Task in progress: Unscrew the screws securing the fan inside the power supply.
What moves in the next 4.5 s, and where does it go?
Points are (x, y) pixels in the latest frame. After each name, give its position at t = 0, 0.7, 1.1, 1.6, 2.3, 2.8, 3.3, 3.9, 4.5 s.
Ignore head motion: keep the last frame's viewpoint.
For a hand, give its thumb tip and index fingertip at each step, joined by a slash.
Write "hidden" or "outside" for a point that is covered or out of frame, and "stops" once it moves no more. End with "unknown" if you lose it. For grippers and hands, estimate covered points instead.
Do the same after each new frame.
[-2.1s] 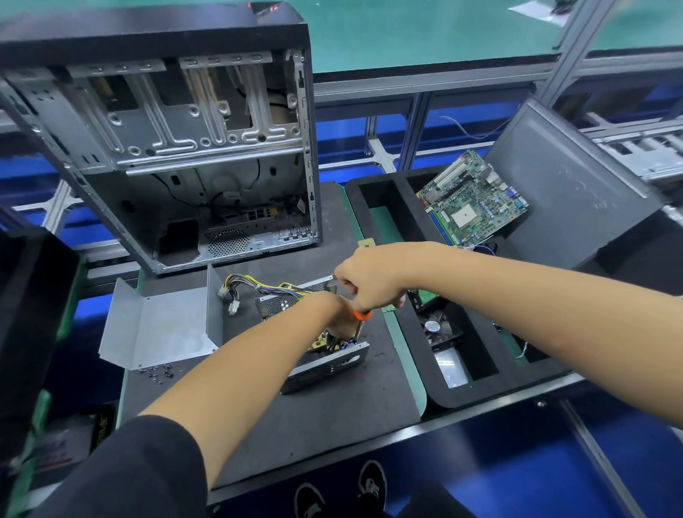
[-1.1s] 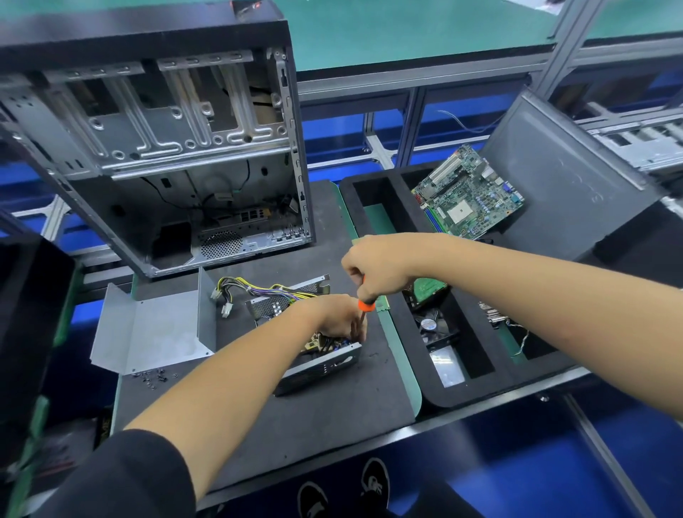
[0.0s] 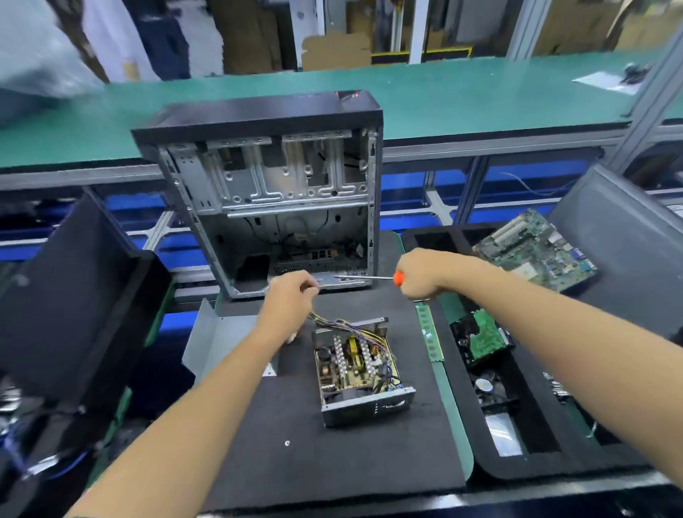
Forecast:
orange and black screwdriver: (398, 278) (234, 337) (254, 331) (279, 317) (356, 314) (384, 340) (390, 354) hidden hidden
left hand: (312, 288)/(317, 291) (195, 404)/(198, 409) (205, 395)/(207, 401) (213, 386)/(209, 393) (352, 378)/(344, 378) (366, 372)/(355, 369) (378, 374)/(371, 368) (381, 373)/(375, 361) (379, 370)/(375, 364)
right hand: (412, 282)/(418, 290) (243, 345)/(234, 349) (265, 338)/(261, 340) (288, 333)/(294, 325) (374, 316)/(379, 308) (388, 332)/(391, 323) (389, 343)/(395, 338) (382, 352)/(384, 356) (380, 355)/(384, 356)

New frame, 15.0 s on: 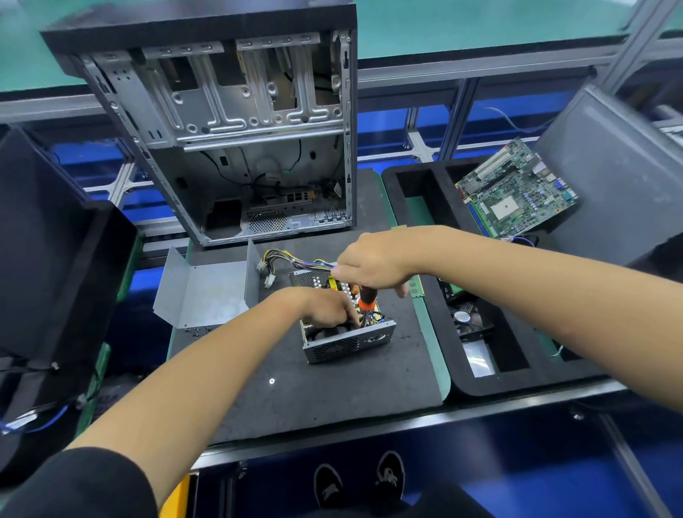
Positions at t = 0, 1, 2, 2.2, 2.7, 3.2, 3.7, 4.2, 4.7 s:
orange and black screwdriver: (366, 303) (366, 307) (373, 283) (372, 273) (364, 262) (322, 229) (234, 244) (214, 257) (223, 260)
left hand: (333, 312)/(355, 332) (333, 310)/(354, 329) (350, 313)/(359, 313) (352, 315)/(359, 310) (345, 312)/(345, 315) (290, 253)/(300, 253) (185, 280)/(192, 278) (183, 350)/(193, 353) (192, 350)/(199, 349)
right hand: (336, 272)/(364, 277) (347, 278)/(367, 284) (367, 265)/(378, 267) (369, 250)/(377, 255) (365, 238)/(371, 243) (331, 216)/(336, 211) (264, 229)/(257, 221) (234, 259)/(237, 263) (254, 261)/(254, 269)

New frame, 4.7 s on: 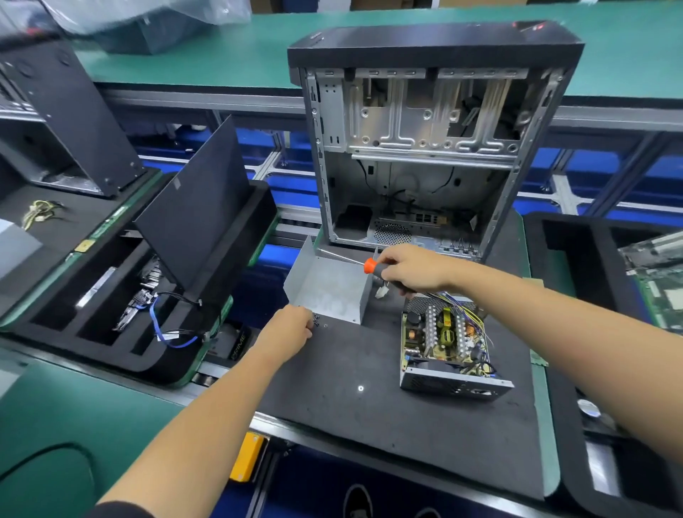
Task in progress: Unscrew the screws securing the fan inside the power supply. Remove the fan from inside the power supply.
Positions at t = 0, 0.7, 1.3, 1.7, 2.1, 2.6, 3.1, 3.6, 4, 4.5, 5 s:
orange and black screwdriver: (370, 266) (467, 255) (511, 305) stops
left hand: (300, 330)/(305, 331) (402, 290)/(404, 297) (438, 290)/(445, 282) (437, 293)/(444, 289) (470, 326)/(469, 326) (469, 349)/(480, 347) (470, 353)/(479, 351) (470, 350)/(484, 351) (463, 345)/(467, 349) (462, 346)/(465, 349) (460, 352)/(464, 341)
right hand: (385, 272)/(383, 279) (461, 264)/(482, 266) (501, 318)/(513, 320) (496, 326)/(510, 327) (495, 353)/(505, 351) (503, 363)/(500, 368) (499, 361)/(492, 364) (495, 355)/(498, 358) (480, 355)/(483, 358) (493, 369)/(490, 370) (487, 366)/(493, 368)

